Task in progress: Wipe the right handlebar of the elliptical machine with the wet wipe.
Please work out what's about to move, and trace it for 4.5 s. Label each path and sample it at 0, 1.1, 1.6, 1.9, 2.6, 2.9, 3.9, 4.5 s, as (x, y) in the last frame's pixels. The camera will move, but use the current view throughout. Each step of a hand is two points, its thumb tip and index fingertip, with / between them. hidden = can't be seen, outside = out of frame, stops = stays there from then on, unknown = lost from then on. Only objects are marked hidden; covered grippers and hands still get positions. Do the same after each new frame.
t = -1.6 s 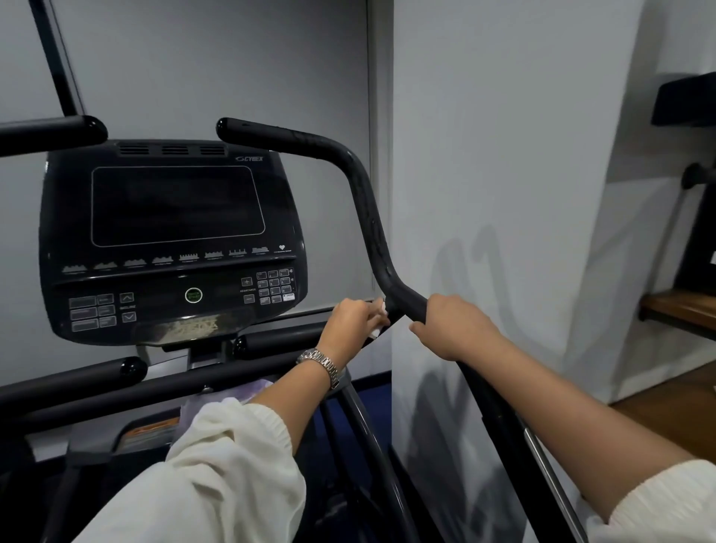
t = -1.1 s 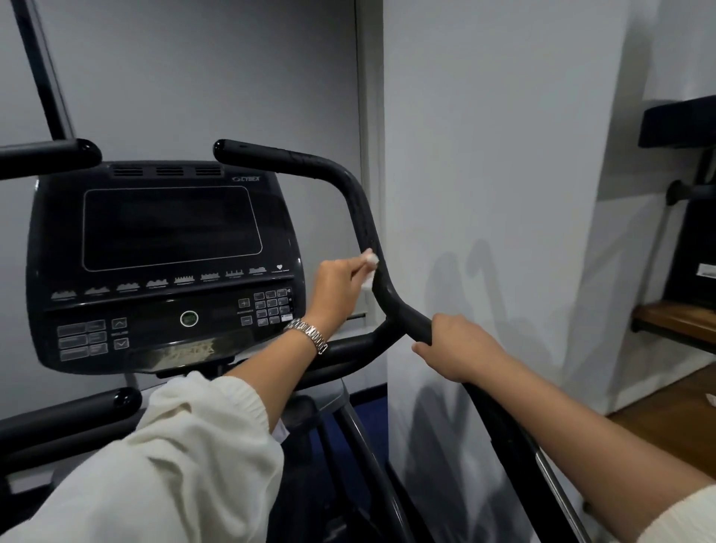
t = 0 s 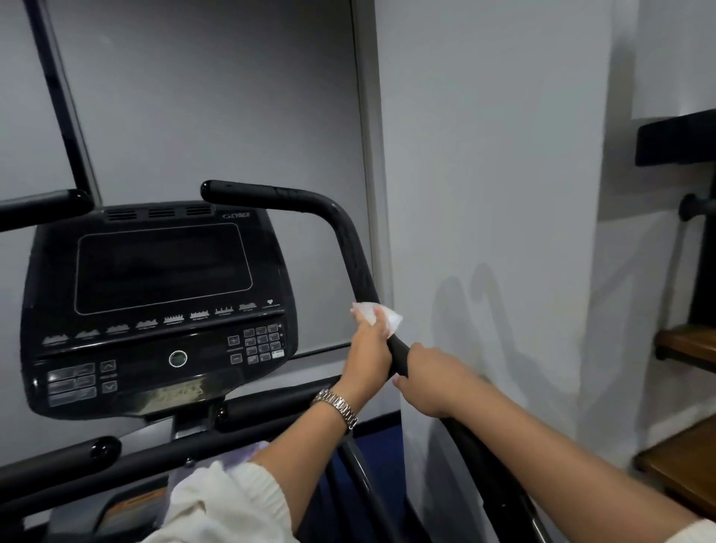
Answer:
white wet wipe: (380, 317) (368, 276) (371, 289) (372, 285) (362, 257) (353, 242) (344, 220) (320, 203)
left hand: (376, 334)/(376, 304) (365, 289)/(374, 263) (366, 305)/(378, 280) (368, 298)/(378, 272) (360, 277)/(361, 243) (342, 268)/(352, 230) (341, 246)/(336, 210) (316, 215)/(315, 181)
right hand: (397, 373)/(411, 366) (396, 374)/(408, 365) (393, 372)/(404, 361) (391, 367)/(405, 356) (389, 366)/(402, 355) (389, 366)/(401, 355) (384, 360)/(395, 348) (383, 361)/(395, 347)

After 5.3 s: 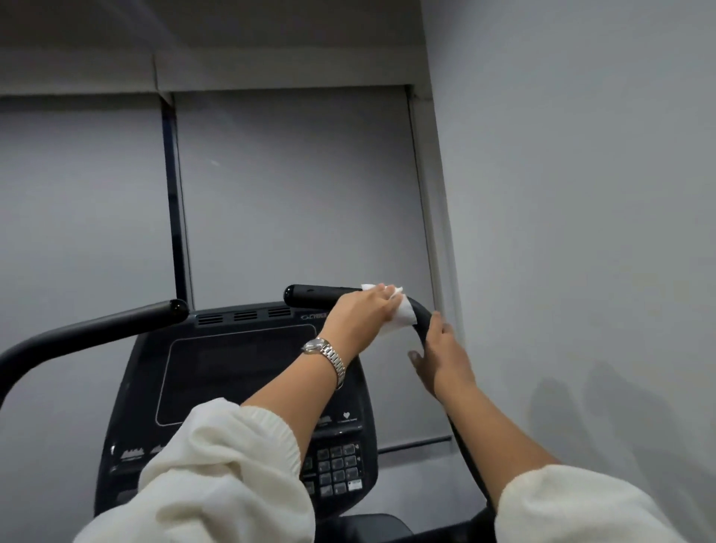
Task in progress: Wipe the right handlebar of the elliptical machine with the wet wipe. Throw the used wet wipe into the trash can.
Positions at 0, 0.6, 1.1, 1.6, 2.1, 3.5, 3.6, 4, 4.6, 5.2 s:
white wet wipe: (394, 308) (404, 309) (383, 304) (354, 298) (348, 298) (345, 299) (333, 300) (286, 324) (284, 468) outside
left hand: (375, 303)/(403, 278) (373, 316)/(398, 297) (365, 299)/(381, 270) (332, 296)/(348, 267) (317, 318)/(331, 287) (314, 320)/(321, 305) (298, 320)/(308, 305) (259, 326)/(273, 327) (282, 464)/(277, 433) outside
right hand: (413, 350)/(435, 313) (416, 337)/(434, 320) (418, 337)/(437, 317) (416, 336)/(437, 316) (416, 337)/(437, 317) (416, 337)/(437, 318) (417, 337)/(439, 317) (419, 345)/(439, 318) (268, 473)/(284, 414) outside

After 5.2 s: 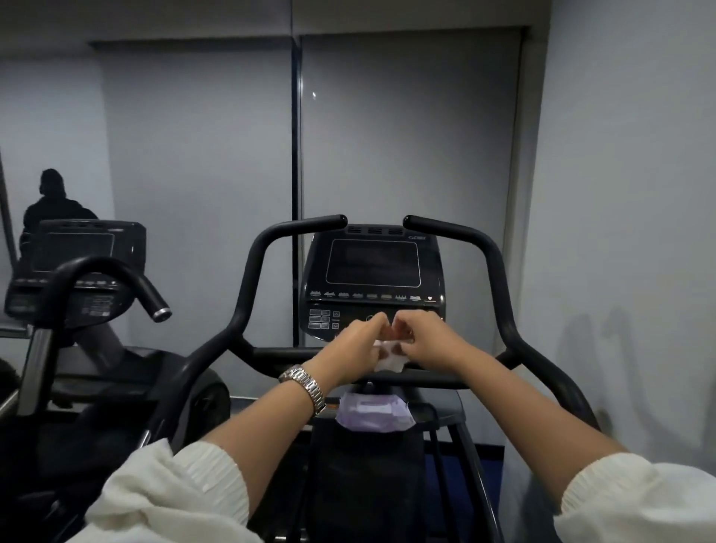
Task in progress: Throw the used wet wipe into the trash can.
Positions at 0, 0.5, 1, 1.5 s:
white wet wipe: (389, 355) (340, 458) outside outside
left hand: (379, 349)/(385, 340) (342, 459)/(332, 456) outside outside
right hand: (400, 346)/(395, 340) (341, 452)/(342, 451) outside outside

